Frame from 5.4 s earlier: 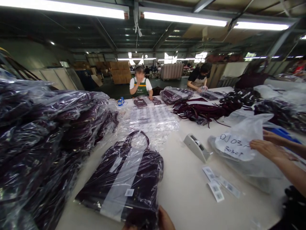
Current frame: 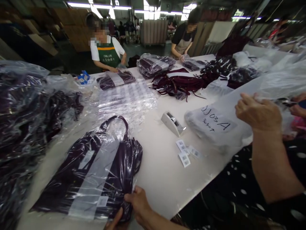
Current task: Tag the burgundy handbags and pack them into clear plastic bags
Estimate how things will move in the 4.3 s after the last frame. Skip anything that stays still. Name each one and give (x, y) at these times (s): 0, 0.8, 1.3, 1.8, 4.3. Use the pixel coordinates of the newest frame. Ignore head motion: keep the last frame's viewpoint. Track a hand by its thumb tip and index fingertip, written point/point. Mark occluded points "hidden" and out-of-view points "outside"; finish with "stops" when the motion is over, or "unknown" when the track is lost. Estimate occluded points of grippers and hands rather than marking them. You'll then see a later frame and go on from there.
burgundy handbag in clear plastic bag: (93, 174) hidden hidden (102, 164) (92, 176)
right hand: (124, 196)/(126, 192) (181, 123)/(182, 126) (185, 123)/(186, 126) unknown

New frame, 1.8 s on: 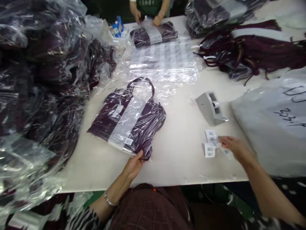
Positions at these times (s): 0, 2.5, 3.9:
burgundy handbag in clear plastic bag: (128, 121) (120, 128) (130, 136)
left hand: (144, 150)/(143, 149) (132, 156)/(136, 156) (99, 134)/(97, 131)

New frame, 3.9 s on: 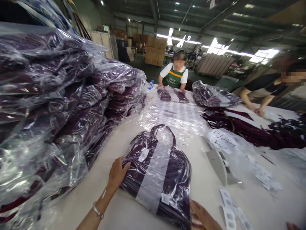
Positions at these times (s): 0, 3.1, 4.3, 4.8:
burgundy handbag in clear plastic bag: (156, 174) hidden (128, 165) (128, 165)
burgundy handbag with white paper band: (239, 119) (244, 117) (286, 143) outside

